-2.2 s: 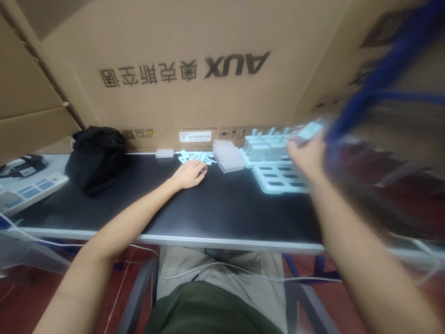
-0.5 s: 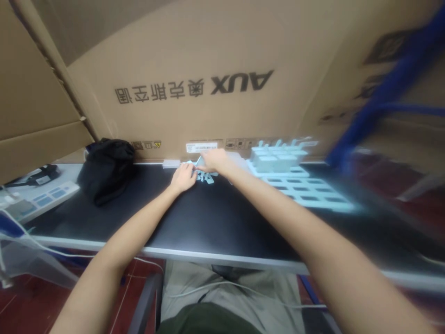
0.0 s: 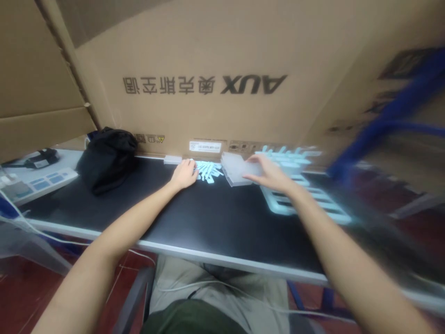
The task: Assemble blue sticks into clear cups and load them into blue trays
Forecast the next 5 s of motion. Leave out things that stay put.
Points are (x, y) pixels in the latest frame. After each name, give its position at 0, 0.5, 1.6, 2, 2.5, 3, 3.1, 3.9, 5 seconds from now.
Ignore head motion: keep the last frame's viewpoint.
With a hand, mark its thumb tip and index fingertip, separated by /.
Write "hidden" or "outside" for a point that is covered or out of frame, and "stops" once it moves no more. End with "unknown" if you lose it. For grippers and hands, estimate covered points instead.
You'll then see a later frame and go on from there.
clear plastic cup: (249, 170) (238, 169) stops
clear plastic cup: hidden hidden (286, 167) (288, 166) (225, 181) (215, 192) (213, 192) (217, 185) (174, 156)
blue popsicle stick: hidden hidden (291, 154) (294, 154) (218, 172) (209, 189) (208, 189) (211, 173) hidden
left hand: (197, 169)/(196, 169) (195, 169)/(194, 169) (198, 170)/(197, 170) (198, 170)/(197, 170) (217, 169)/(216, 170) (196, 162)/(196, 164) (196, 170)/(198, 171) (209, 169)/(203, 172) (168, 153)/(168, 155)
right hand: (243, 172)/(246, 157) (241, 173)/(238, 165) (272, 170)/(290, 160) (280, 164)/(303, 157) (223, 184)/(220, 167) (208, 196)/(210, 179) (207, 198)/(209, 180) (210, 188)/(217, 171) (259, 156)/(262, 147)

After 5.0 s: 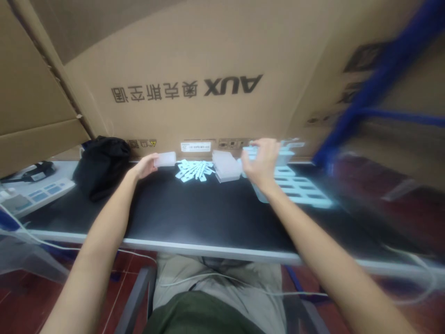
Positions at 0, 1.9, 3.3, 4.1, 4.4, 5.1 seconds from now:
clear plastic cup: (252, 160) (221, 170) (215, 180) (213, 183) (197, 162) (166, 154)
blue popsicle stick: (252, 148) (217, 158) (187, 162) hidden hidden hidden
right hand: (244, 153)/(247, 145) (219, 178)/(222, 166) (214, 186)/(216, 175) (211, 188)/(214, 173) (254, 155)/(264, 143) (277, 162)/(293, 155)

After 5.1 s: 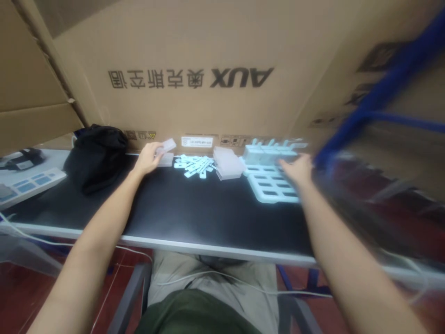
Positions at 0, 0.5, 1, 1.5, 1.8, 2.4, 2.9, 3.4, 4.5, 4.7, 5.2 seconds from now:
clear plastic cup: (165, 147) (164, 154) (166, 154) (164, 155) (162, 156) (164, 155) (163, 155) (163, 155) hidden hidden hidden
clear plastic cup: (286, 158) (285, 158) (286, 158) (258, 153) (237, 149) (206, 151) (202, 157) (179, 166) (161, 158) (161, 155) (165, 157)
blue popsicle stick: (289, 147) (288, 147) (290, 147) (257, 143) (234, 140) (200, 153) (198, 160) hidden hidden hidden hidden
left hand: (162, 150)/(162, 145) (158, 157)/(164, 153) (162, 157)/(164, 150) (157, 156)/(160, 153) (156, 158)/(160, 154) (158, 157)/(160, 154) (165, 158)/(167, 155) (146, 156)/(151, 154) (152, 160)/(154, 156) (150, 151)/(151, 150) (166, 168)/(167, 157)

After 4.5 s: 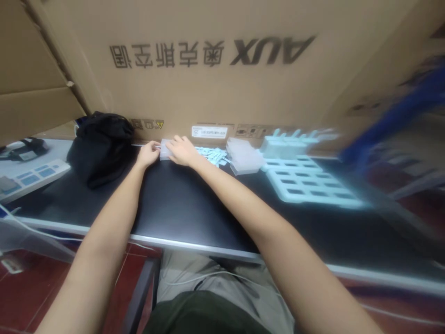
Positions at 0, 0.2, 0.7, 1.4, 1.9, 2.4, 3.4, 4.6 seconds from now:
clear plastic cup: hidden hidden (285, 150) (290, 151) (292, 150) (300, 147) hidden (218, 143)
blue popsicle stick: hidden hidden (288, 139) (292, 139) (295, 139) (307, 136) hidden (212, 147)
left hand: (159, 151)/(160, 146) (156, 141)/(157, 140) (174, 160)/(174, 148) (174, 160)/(172, 148) (174, 160)/(172, 146) (174, 159)/(171, 146) (173, 159)/(168, 147) (172, 162)/(170, 142)
right hand: (167, 156)/(168, 148) (174, 148)/(175, 140) (294, 141)/(302, 132) (278, 155)/(291, 158) (280, 152)/(302, 148) (286, 149)/(306, 148) unknown

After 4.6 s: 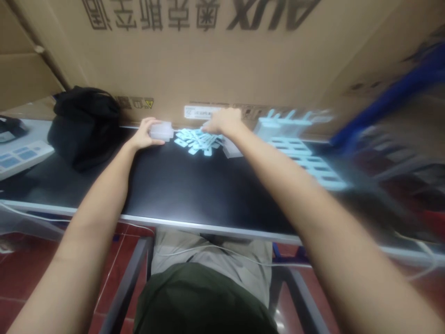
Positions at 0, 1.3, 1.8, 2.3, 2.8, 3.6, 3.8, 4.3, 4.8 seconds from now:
clear plastic cup: (211, 125) (158, 145) (161, 146) (161, 146) (161, 146) (157, 145) (154, 143) (158, 140) (158, 140)
left hand: (163, 145)/(160, 124) (153, 128)/(156, 123) (152, 130)/(156, 124) (151, 130)/(155, 125) (150, 129)/(155, 126) (149, 129)/(156, 126) (148, 130)/(156, 126) (147, 125)/(154, 122) (151, 117)/(153, 116)
right hand: (201, 129)/(213, 120) (168, 150)/(162, 144) (200, 126)/(204, 118) (206, 140)/(207, 131) (200, 138)/(200, 122) (161, 151)/(163, 145) (161, 149)/(161, 145) (250, 104)/(254, 103) (262, 131)/(269, 134)

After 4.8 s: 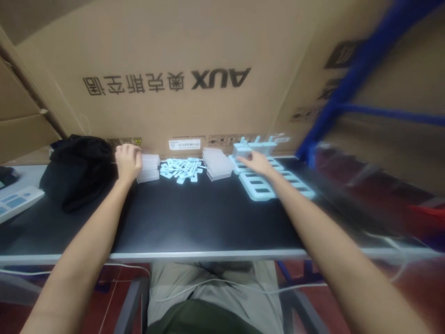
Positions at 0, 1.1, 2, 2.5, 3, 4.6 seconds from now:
clear plastic cup: (242, 155) (242, 154) (259, 148) (204, 151) (188, 156) (146, 164)
blue popsicle stick: (242, 145) (242, 145) (259, 138) (199, 148) (184, 157) hidden
left hand: (143, 154)/(145, 152) (203, 174)/(204, 171) (179, 168)/(180, 164) (148, 181)/(145, 177) (147, 178)/(146, 177) (125, 174)/(123, 172)
right hand: (239, 156)/(246, 158) (235, 159)/(250, 158) (246, 151)/(250, 144) (198, 158)/(206, 141) (186, 162)/(189, 150) (154, 169)/(154, 161)

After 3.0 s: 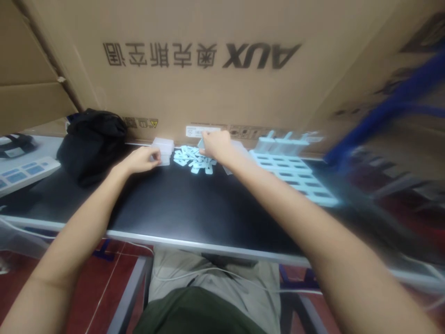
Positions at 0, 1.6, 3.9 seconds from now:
clear plastic cup: (206, 144) (161, 147) (164, 143)
left hand: (159, 163)/(158, 162) (137, 155)/(135, 154) (219, 191)/(219, 193)
right hand: (202, 150)/(206, 138) (167, 154)/(168, 146) (285, 150)/(300, 149)

